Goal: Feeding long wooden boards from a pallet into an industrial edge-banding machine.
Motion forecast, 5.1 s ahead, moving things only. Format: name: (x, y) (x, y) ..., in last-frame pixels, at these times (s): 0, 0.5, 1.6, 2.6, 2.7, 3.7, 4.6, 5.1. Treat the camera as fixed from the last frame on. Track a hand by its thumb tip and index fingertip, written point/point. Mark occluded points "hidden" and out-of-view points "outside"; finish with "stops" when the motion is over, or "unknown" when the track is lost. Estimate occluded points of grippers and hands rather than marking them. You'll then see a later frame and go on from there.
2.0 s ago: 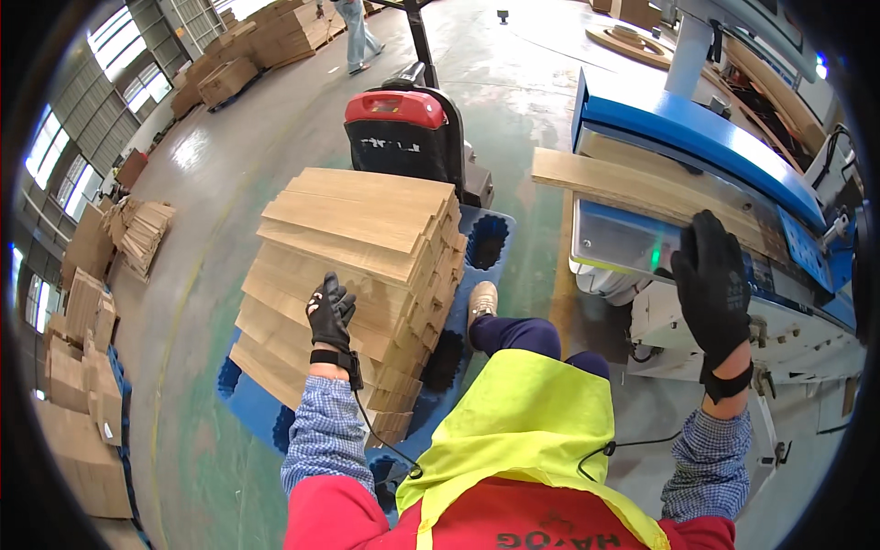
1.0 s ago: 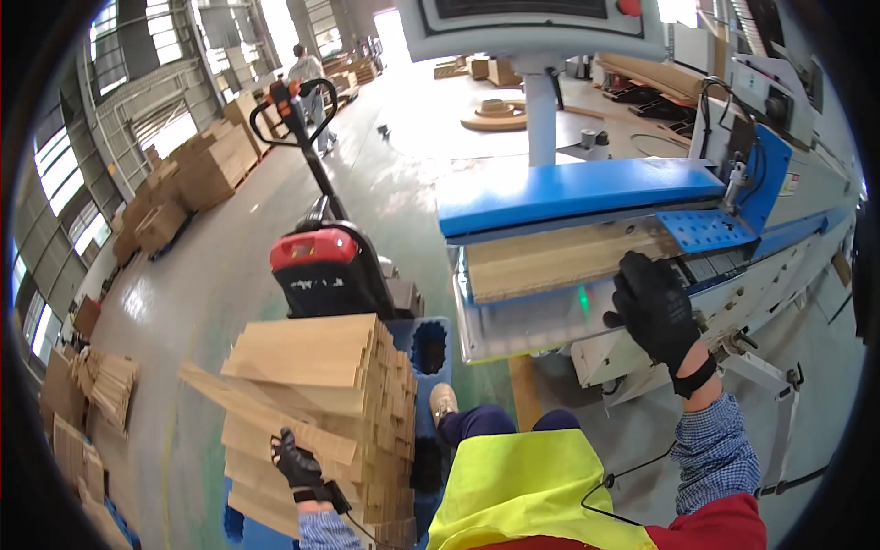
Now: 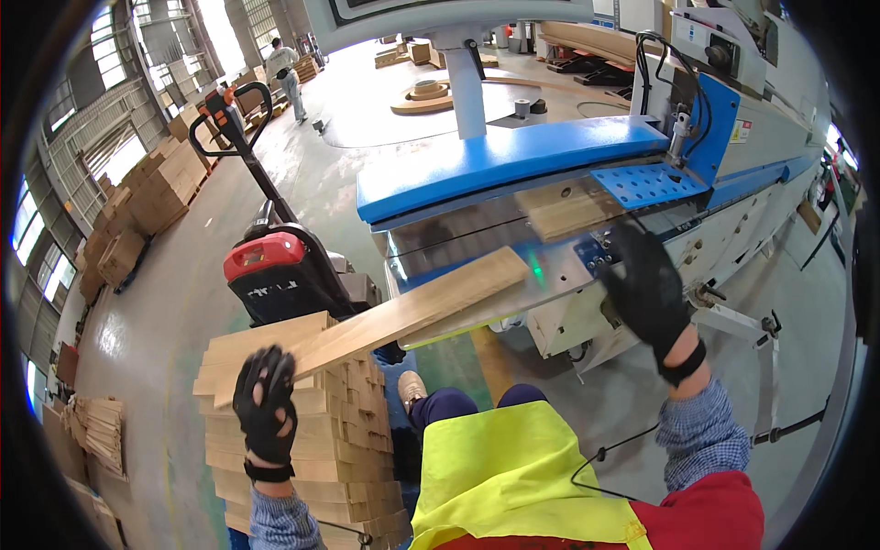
long light wooden board: (385, 322) (472, 250) (499, 230) (527, 234) (536, 228) hidden hidden hidden
long light wooden board: hidden hidden (256, 419) (328, 305) (331, 305) (468, 240) (509, 228) (516, 231)
long light wooden board: hidden hidden hidden hidden hidden hidden (273, 410) (231, 424)
left hand: (280, 381)/(288, 355) (326, 348)/(323, 315) (286, 401)/(285, 408) (260, 415)/(252, 395) (261, 412)/(253, 392) (272, 406)/(269, 397) (285, 400)/(285, 412) (257, 454)/(247, 438)
right hand: (601, 271)/(617, 231) (473, 314)/(506, 247) (596, 252)/(589, 233) (604, 243)/(605, 233) (615, 238)/(614, 229) (494, 286)/(509, 241) (588, 261)/(579, 234) (585, 254)/(581, 232)

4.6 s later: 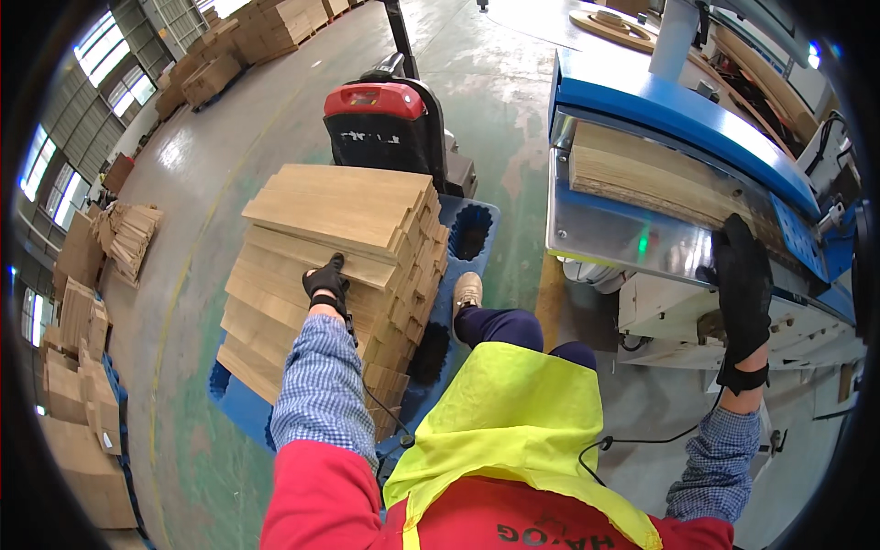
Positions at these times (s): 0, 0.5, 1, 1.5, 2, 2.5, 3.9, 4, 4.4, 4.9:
long light wooden board: (663, 190) (671, 197) (671, 201) (730, 222) hidden hidden hidden hidden hidden hidden
long light wooden board: (319, 257) (268, 258) (277, 87) (514, 212) (638, 185) (629, 179) (666, 196) (660, 197) (713, 216) hidden
long light wooden board: hidden hidden hidden hidden hidden (316, 255) (304, 282) (279, 263) (344, 106) (621, 201)
left hand: (338, 251)/(331, 264) (282, 298)/(280, 278) (275, 241)/(274, 230) (370, 233)/(388, 206) (430, 219)/(438, 192) (363, 267)/(346, 255) (363, 315)/(352, 293) (345, 316)/(336, 290) (316, 298)/(318, 259) (482, 223)/(485, 153)
right hand: (715, 267)/(722, 238) (719, 260)/(726, 237) (721, 257)/(732, 243) (744, 282)/(758, 261) (618, 255)/(668, 205) (675, 249)/(690, 222) (726, 257)/(730, 242) (722, 260)/(730, 242) (756, 271)/(767, 253) (619, 319)/(667, 253)

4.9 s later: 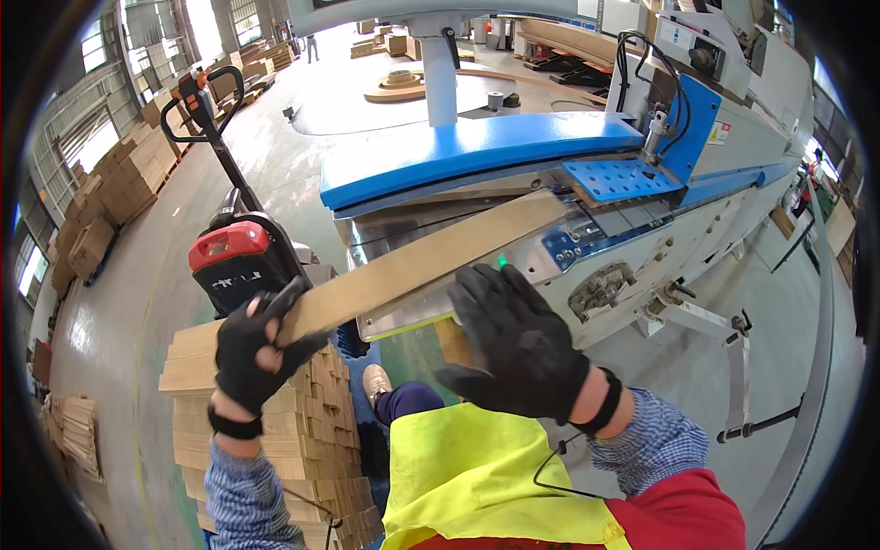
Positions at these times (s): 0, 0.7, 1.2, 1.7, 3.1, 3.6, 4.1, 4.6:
long light wooden board: (419, 263) (446, 233) (473, 219) (469, 227) hidden hidden hidden hidden
long light wooden board: hidden hidden (221, 379) (217, 401) (450, 250) (443, 238) (454, 237) (475, 212)
left hand: (316, 339)/(293, 285) (239, 395)/(229, 383) (240, 366)/(233, 392) (232, 415)/(236, 410) (329, 324)/(344, 288) (233, 401)/(231, 383) (186, 484)/(179, 468) (213, 456)/(215, 439)
right hand: (450, 363)/(464, 290) (489, 278)/(493, 242) (543, 265)/(545, 235) (530, 265)/(534, 245) (438, 369)/(461, 286) (437, 297)/(464, 239) (469, 279)/(480, 242) (547, 245)/(541, 220)

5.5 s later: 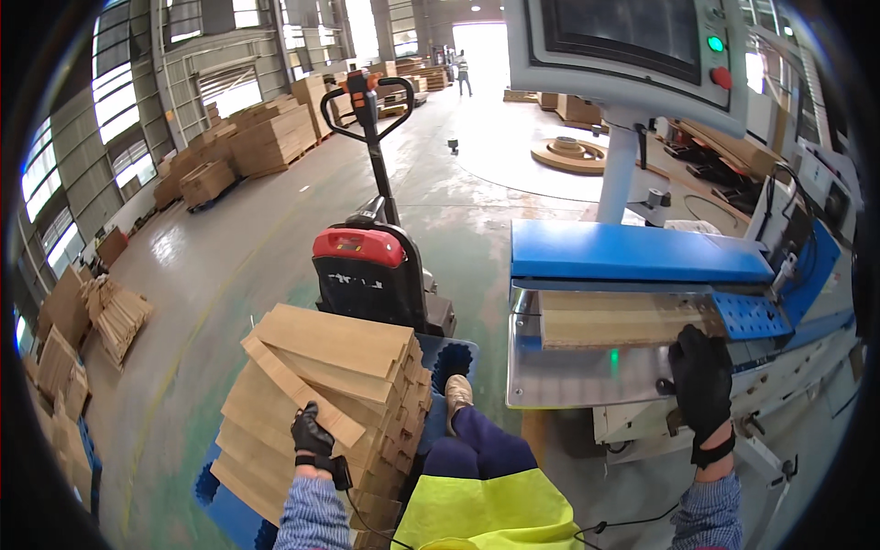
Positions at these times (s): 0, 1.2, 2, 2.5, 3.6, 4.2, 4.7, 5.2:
long light wooden board: (300, 390) (615, 337) (615, 326) (613, 328) (692, 328) hidden hidden hidden
long light wooden board: hidden hidden (320, 373) (307, 393) (502, 362) (575, 328) (613, 325) (625, 325)
long light wooden board: hidden hidden hidden hidden hidden hidden (322, 374) (341, 384)
left hand: (321, 395)/(322, 391) (346, 371)/(358, 346) (340, 368)/(329, 382) (314, 397)/(317, 391) (394, 387)/(418, 364) (330, 386)/(334, 373) (362, 391)/(346, 376) (388, 418)/(390, 416)
right hand: (687, 369)/(693, 356) (570, 390)/(613, 337) (678, 370)/(680, 350) (673, 375)/(680, 347) (653, 412)/(676, 369) (580, 391)/(619, 340) (669, 368)/(675, 349) (687, 356)/(687, 348)

